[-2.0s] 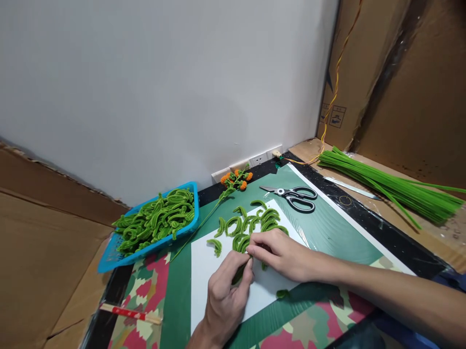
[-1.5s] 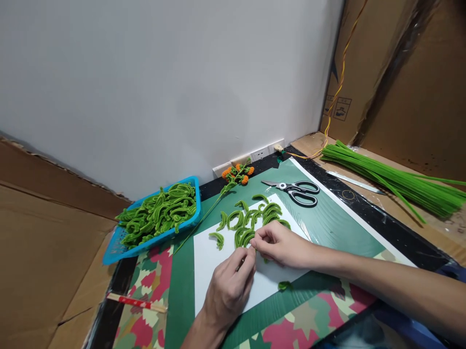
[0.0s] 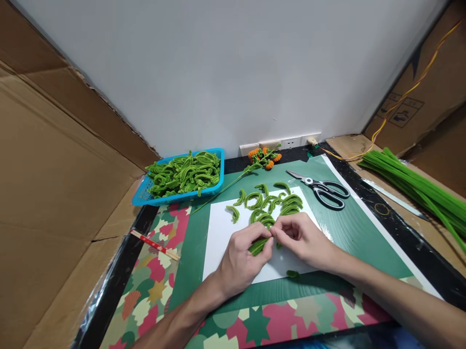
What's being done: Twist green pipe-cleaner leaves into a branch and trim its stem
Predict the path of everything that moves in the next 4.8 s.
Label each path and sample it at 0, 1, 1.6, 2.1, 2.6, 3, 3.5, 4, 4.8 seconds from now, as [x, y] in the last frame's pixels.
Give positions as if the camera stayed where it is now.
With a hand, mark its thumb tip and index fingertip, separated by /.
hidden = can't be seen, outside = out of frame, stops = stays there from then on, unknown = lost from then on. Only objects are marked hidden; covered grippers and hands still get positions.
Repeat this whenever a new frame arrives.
curved green pipe-cleaner leaf: [258, 246] [277, 225] [279, 227] [280, 230] [281, 230] [278, 230] [280, 229] [280, 229] [276, 234]
left hand: [271, 239]/[272, 247] [279, 234]/[280, 246] [283, 240]/[285, 260] [282, 242]/[279, 266] [273, 233]/[271, 253] [265, 225]/[267, 238] [273, 232]/[272, 223] [272, 234]/[271, 228] [270, 226]/[269, 229]
right hand: [268, 232]/[279, 245] [283, 212]/[296, 229] [276, 222]/[288, 239] [277, 237]/[266, 229] [274, 243]/[270, 230] [274, 242]/[269, 226] [275, 241]/[272, 227] [273, 239]/[271, 229] [277, 224]/[271, 223]

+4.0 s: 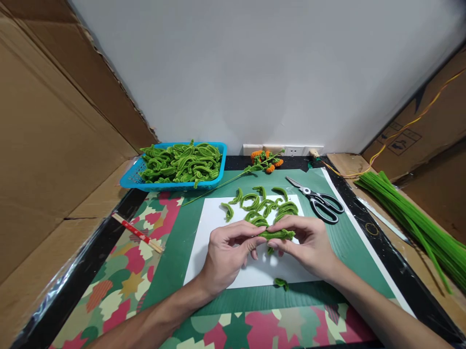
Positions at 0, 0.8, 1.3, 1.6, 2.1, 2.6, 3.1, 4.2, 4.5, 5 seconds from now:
curved green pipe-cleaner leaf: [277, 235] [272, 239] [273, 229] [272, 232] [274, 241] [268, 240] [262, 241] [269, 233] stops
left hand: [268, 239]/[267, 232] [267, 230]/[264, 233] [272, 239]/[266, 238] [271, 238]/[267, 238] [275, 242]/[267, 239] [269, 238]/[270, 236] [273, 242]/[269, 250] [265, 229]/[256, 231] [263, 231]/[256, 226] [259, 234]/[260, 225]
right hand: [269, 244]/[268, 233] [274, 229]/[269, 227] [273, 233]/[268, 224] [278, 235]/[268, 228] [282, 238]/[266, 232] [279, 236]/[261, 232] [271, 240]/[255, 231] [278, 224]/[272, 221] [278, 228]/[274, 226] [276, 227]/[270, 228]

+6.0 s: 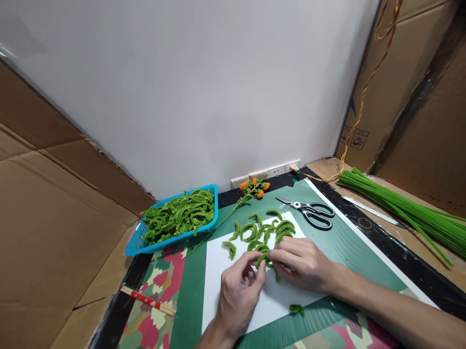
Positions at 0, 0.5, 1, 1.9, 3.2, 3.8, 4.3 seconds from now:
curved green pipe-cleaner leaf: [265, 258] [266, 266] [275, 265] [273, 269] [287, 272] [298, 305] [305, 304]
left hand: [262, 262]/[264, 257] [268, 269]/[273, 263] [269, 264]/[278, 272] [266, 266]/[266, 267] [276, 279]/[278, 283] [294, 312]/[293, 307] [301, 308]/[295, 304]
right hand: [276, 257]/[270, 260] [272, 264]/[268, 262] [274, 258]/[268, 259] [276, 264]/[267, 266] [300, 266]/[285, 269] [301, 259]/[294, 265] [298, 260]/[296, 269]

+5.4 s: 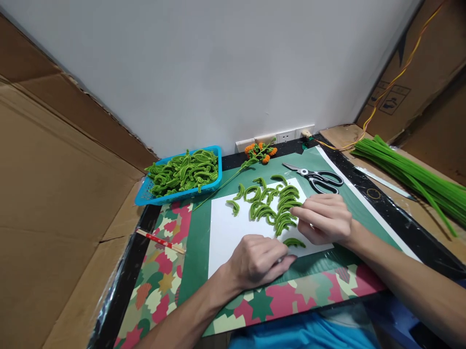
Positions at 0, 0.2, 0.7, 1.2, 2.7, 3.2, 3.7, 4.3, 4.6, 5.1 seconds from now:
curved green pipe-cleaner leaf: [294, 241] [294, 241] [289, 236] [280, 227] stops
left hand: [293, 257]/[284, 261] [299, 278]/[305, 276] [304, 277]/[317, 263] [296, 263]/[309, 250] [277, 233]/[275, 209] [275, 233]/[281, 211] [274, 231]/[280, 210] [283, 248]/[296, 240] [273, 236]/[285, 232] [250, 210]/[257, 212]
right hand: [300, 216]/[289, 218] [298, 213]/[290, 215] [298, 212]/[289, 213] [306, 198]/[295, 202] [298, 205]/[298, 203] [297, 205]/[296, 205] [291, 203]/[289, 203] [300, 179]/[301, 185] [315, 166]/[317, 174] [329, 163]/[330, 167]

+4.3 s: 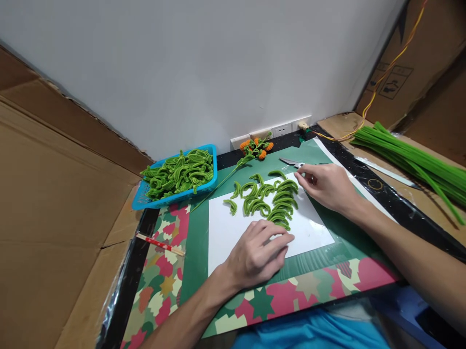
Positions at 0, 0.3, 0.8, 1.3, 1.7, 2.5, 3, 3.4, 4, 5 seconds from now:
left hand: [282, 246]/[294, 238] [270, 235]/[282, 231] [247, 210]/[254, 211] [255, 214]/[266, 209] [255, 213]/[263, 201] [249, 207]/[256, 200] [251, 210]/[260, 209] [252, 211]/[260, 211] [251, 212]/[261, 211] [261, 227]/[270, 219]
right hand: [297, 175]/[299, 181] [313, 160]/[315, 168] [327, 155]/[329, 160] [316, 161]/[314, 160] [314, 163]/[313, 165] [335, 147]/[332, 150] [370, 142]/[365, 140] [367, 143]/[368, 144] [364, 136]/[364, 144] [266, 205]/[260, 194]

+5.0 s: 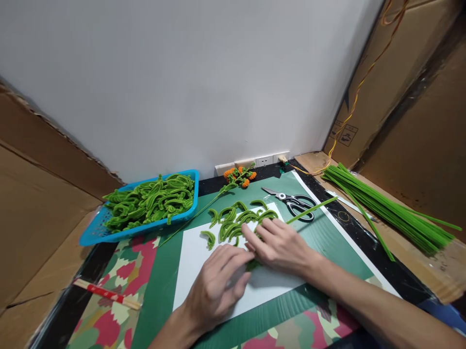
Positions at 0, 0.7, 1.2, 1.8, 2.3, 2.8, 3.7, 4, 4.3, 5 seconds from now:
long green pipe cleaner: [299, 216] [294, 224] [290, 217] [255, 205] [246, 191] [234, 193] [256, 194] [257, 197] stops
left hand: [244, 268]/[254, 258] [245, 260]/[247, 266] [237, 251]/[241, 252] [212, 231]/[210, 234] [211, 229]/[209, 234] [217, 230]/[215, 236] [240, 240]/[240, 248] [248, 246]/[247, 254] [249, 247]/[250, 255] [251, 250]/[248, 255]
right hand: [251, 241]/[245, 228] [250, 249]/[237, 233] [262, 223]/[261, 220] [289, 192]/[290, 197] [278, 202]/[274, 202] [267, 214]/[265, 218] [267, 243]/[267, 231] [263, 245]/[264, 234] stops

